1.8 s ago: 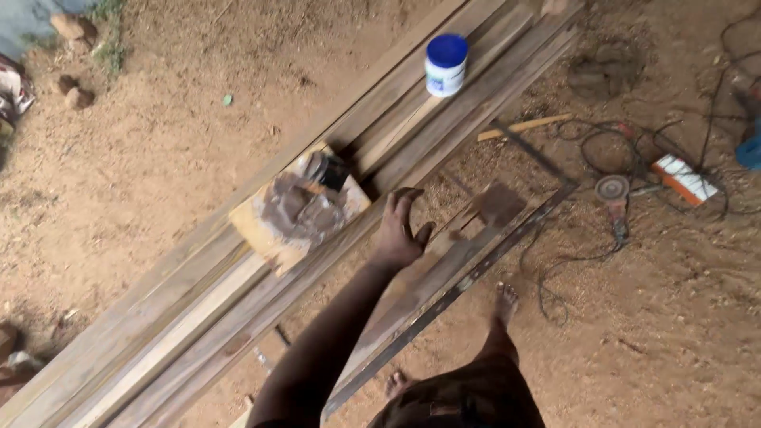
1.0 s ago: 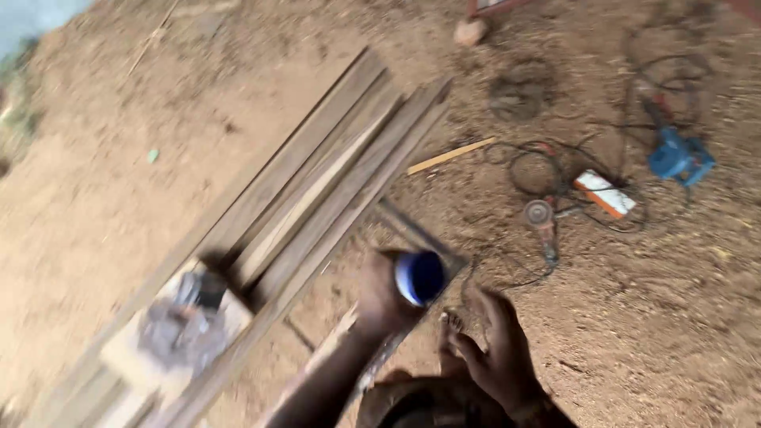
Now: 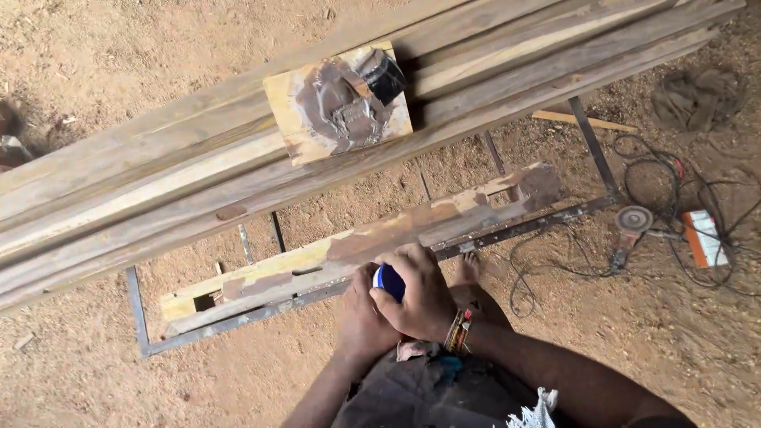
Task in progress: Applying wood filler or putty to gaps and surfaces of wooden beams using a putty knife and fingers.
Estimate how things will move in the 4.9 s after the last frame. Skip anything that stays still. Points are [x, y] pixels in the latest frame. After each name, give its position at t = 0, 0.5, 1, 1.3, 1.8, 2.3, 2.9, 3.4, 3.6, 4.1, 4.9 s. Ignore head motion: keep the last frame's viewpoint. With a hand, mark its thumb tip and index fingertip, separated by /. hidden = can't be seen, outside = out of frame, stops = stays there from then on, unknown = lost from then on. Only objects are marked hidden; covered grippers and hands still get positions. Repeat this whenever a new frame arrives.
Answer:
white glue jar: [377, 281] [388, 291] [421, 320] [437, 335] [378, 418] [307, 352] [215, 329] [271, 282] [288, 265] [310, 255] [304, 247]
blue jar lid: [391, 283] [408, 294] [468, 346] [505, 377] outside [308, 386] [287, 343] [342, 333] [353, 330] [363, 333] [325, 317]
left hand: [406, 300]/[376, 261] [404, 319]/[392, 284] [361, 314]/[392, 290] [413, 310]/[447, 303] [388, 367]/[419, 328] [344, 359]/[331, 287] [263, 329]/[263, 273] [286, 267]/[316, 247] [298, 256]/[335, 243] [326, 248]/[352, 251] [321, 244]/[355, 238]
right hand: [375, 292]/[381, 261] [387, 307]/[392, 270] [450, 336]/[454, 306] [502, 392]/[502, 348] [412, 420]/[372, 383] [312, 366]/[316, 310] [351, 329]/[342, 268] [370, 333]/[368, 279] [372, 334]/[375, 279] [380, 337]/[386, 285] [346, 328]/[352, 271]

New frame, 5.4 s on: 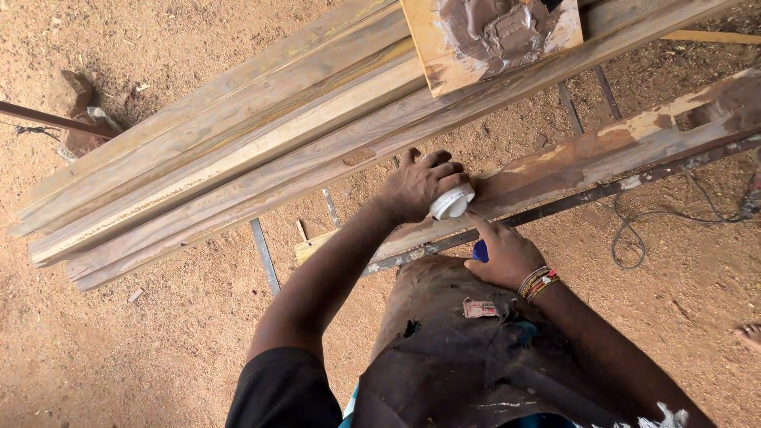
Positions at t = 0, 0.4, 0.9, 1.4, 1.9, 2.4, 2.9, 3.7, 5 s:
white glue jar: [448, 197] [441, 200] [430, 200] [452, 196] [442, 198] [416, 201] [405, 206] [418, 205] [401, 202]
blue jar lid: [480, 251] [474, 249] [475, 252] [484, 249] [480, 248] [470, 251] [444, 252] [462, 241] [465, 238]
left hand: [440, 200]/[469, 177] [426, 208]/[458, 178] [409, 195]/[445, 188] [434, 213]/[472, 180] [434, 210]/[453, 173] [421, 223]/[417, 172] [412, 224]/[405, 180] [423, 224]/[421, 177] [413, 221]/[392, 177]
right hand: [468, 268]/[471, 209] [463, 265]/[468, 206] [463, 269]/[470, 212] [469, 266]/[477, 207] [467, 263]/[473, 208] [470, 258]/[470, 209] [441, 267]/[442, 219] [459, 253]/[466, 204] [461, 246]/[461, 201]

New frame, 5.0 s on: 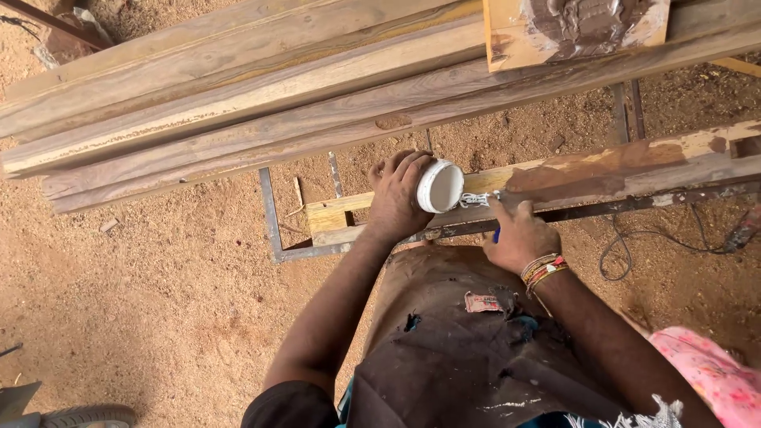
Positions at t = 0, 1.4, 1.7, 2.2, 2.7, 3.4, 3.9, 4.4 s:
white glue jar: [438, 187] [447, 184] [463, 184] [455, 168] [401, 141] [353, 56] [362, 44] [362, 44]
blue jar lid: [496, 235] [480, 238] [486, 240] [495, 245] [397, 134] [340, 29] [345, 20] [345, 20]
bunch of small wooden sticks: hidden hidden hidden hidden hidden outside [760, 284] outside
left hand: [442, 208]/[432, 157] [451, 212]/[438, 155] [464, 212]/[457, 152] [458, 197]/[442, 137] [420, 164]/[404, 112] [365, 75]/[309, 40] [399, 146]/[381, 113] [470, 205]/[472, 182]
right hand: [484, 241]/[492, 194] [465, 254]/[461, 194] [503, 228]/[471, 202] [480, 260]/[474, 196] [390, 167]/[397, 110] [652, 260]/[688, 250] [755, 301]/outside outside

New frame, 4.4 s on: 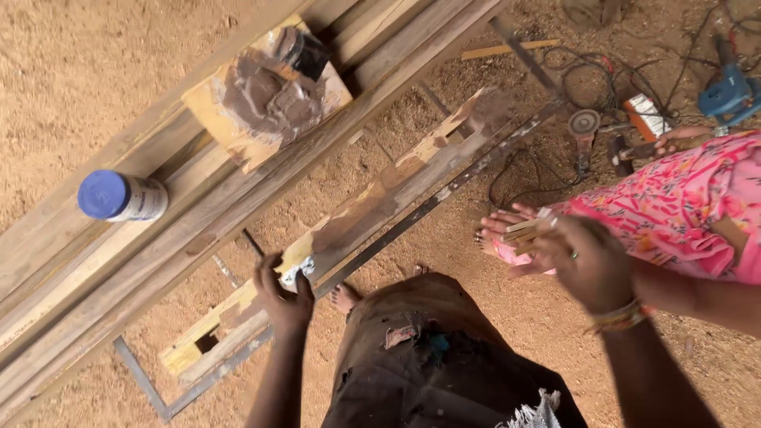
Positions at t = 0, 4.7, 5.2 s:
left hand: [294, 270]/[278, 253] [430, 421]/[438, 423] unknown

